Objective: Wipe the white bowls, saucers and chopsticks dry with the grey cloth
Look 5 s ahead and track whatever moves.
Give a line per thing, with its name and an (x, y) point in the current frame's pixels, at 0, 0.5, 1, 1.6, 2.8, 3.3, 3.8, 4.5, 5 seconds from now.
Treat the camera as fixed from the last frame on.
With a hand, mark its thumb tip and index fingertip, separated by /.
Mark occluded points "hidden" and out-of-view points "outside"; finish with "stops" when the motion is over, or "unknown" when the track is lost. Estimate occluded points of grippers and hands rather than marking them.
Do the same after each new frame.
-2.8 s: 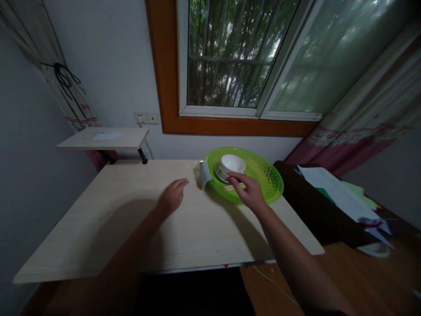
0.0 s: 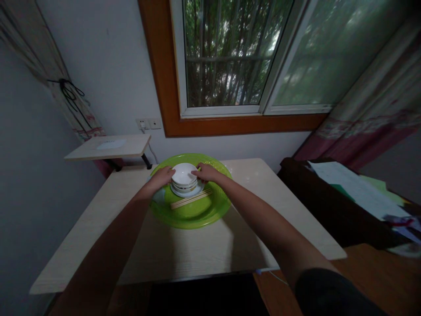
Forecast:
white bowl: (184, 174) (187, 172) (192, 168) (197, 163) (201, 169) (201, 171) (200, 180) (206, 186) (204, 186)
white bowl: hidden hidden (188, 180) (183, 177) (180, 179) (175, 171) (174, 166) (178, 165) (183, 166)

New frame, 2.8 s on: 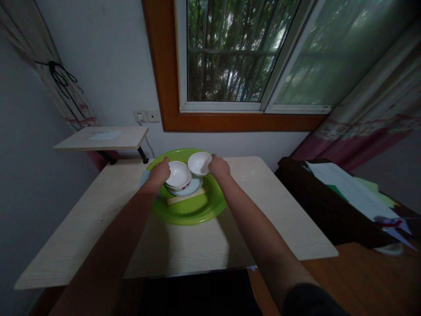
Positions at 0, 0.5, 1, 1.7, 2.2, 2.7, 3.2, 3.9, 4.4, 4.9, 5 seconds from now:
white bowl: (200, 164) (201, 166) (198, 176) (205, 182) stops
white bowl: (178, 175) (173, 166) (171, 161) (176, 160) (181, 161) (186, 161) (190, 163) stops
wooden chopsticks: (186, 197) (186, 197) (186, 197) (186, 197) (186, 197) (186, 197) (186, 197) (186, 197) (186, 197) (182, 205) (182, 205)
left hand: (168, 167)/(168, 162) (162, 159)/(163, 157) (158, 159)/(160, 154) (163, 162)/(163, 154) (169, 163)/(170, 153) (181, 164)/(179, 152) (175, 171)/(178, 170) unknown
right hand: (214, 162)/(213, 160) (213, 162)/(212, 161) (209, 169)/(205, 165) (206, 171)/(200, 167) (192, 165)/(190, 167) (198, 164)/(198, 167) (201, 164)/(201, 166) (200, 167)/(200, 168) (185, 183)/(189, 184) (191, 204)/(190, 205) (191, 203)/(190, 205)

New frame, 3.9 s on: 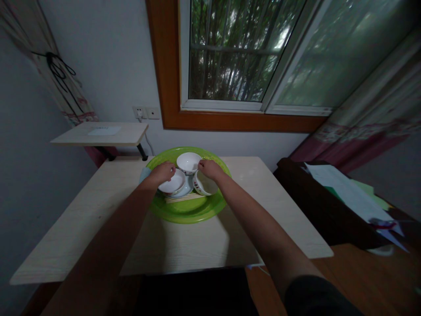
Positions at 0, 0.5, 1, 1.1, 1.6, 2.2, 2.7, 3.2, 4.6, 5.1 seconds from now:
green plastic basket: (188, 186) (188, 186) (188, 186) (188, 186) (188, 186) (186, 185) (177, 186) (161, 186) (157, 186) (143, 190)
grey cloth: (144, 176) (144, 176) (144, 176) (144, 176) (144, 176) (148, 179) (140, 177) (150, 170) (212, 170) (214, 183)
white bowl: (172, 182) (171, 182) (172, 183) (172, 184) (171, 183) (102, 188) stops
right hand: (200, 165)/(199, 167) (185, 181)/(188, 183) (190, 202)/(189, 204) (190, 202)/(189, 203) (191, 190)/(185, 189) (221, 169)/(218, 161) (217, 172)/(212, 164) (198, 177)/(200, 166) (219, 174)/(219, 176) (221, 177)/(222, 178)

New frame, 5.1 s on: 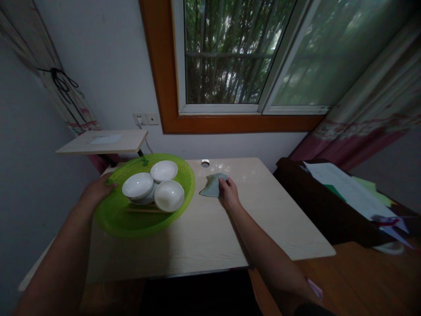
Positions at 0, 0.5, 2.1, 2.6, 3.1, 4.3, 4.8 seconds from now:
green plastic basket: (145, 195) (137, 199) (108, 204) (102, 206) stops
grey cloth: (213, 185) (177, 161) (115, 193) stops
left hand: (117, 183)/(113, 175) (108, 185)/(104, 176) (86, 184)/(80, 183) (156, 201)/(157, 185) (159, 206)/(160, 191) (192, 224)/(195, 203) (192, 223)/(193, 203)
right hand: (220, 179)/(221, 181) (175, 160)/(176, 157) (214, 189)/(209, 184) (214, 190)/(209, 185) (214, 190)/(208, 187) (206, 222)/(201, 200) (199, 222)/(196, 202)

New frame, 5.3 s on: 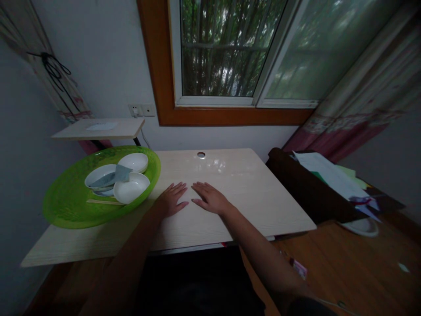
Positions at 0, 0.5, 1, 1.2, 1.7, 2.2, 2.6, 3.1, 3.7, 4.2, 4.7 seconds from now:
left hand: (187, 204)/(188, 189) (186, 203)/(188, 190) (185, 202)/(188, 189) (185, 202)/(188, 189) (185, 202)/(188, 189) (185, 203)/(188, 187) (185, 209)/(187, 189) (186, 210)/(188, 191) (186, 210)/(188, 192) (184, 192)/(189, 183) (164, 173)/(162, 162)
right hand: (195, 202)/(191, 186) (195, 202)/(191, 188) (197, 201)/(192, 190) (197, 201)/(192, 190) (197, 201)/(192, 191) (197, 202)/(192, 189) (192, 212)/(188, 191) (191, 212)/(188, 190) (192, 212)/(187, 191) (198, 194)/(193, 187) (202, 190)/(196, 186)

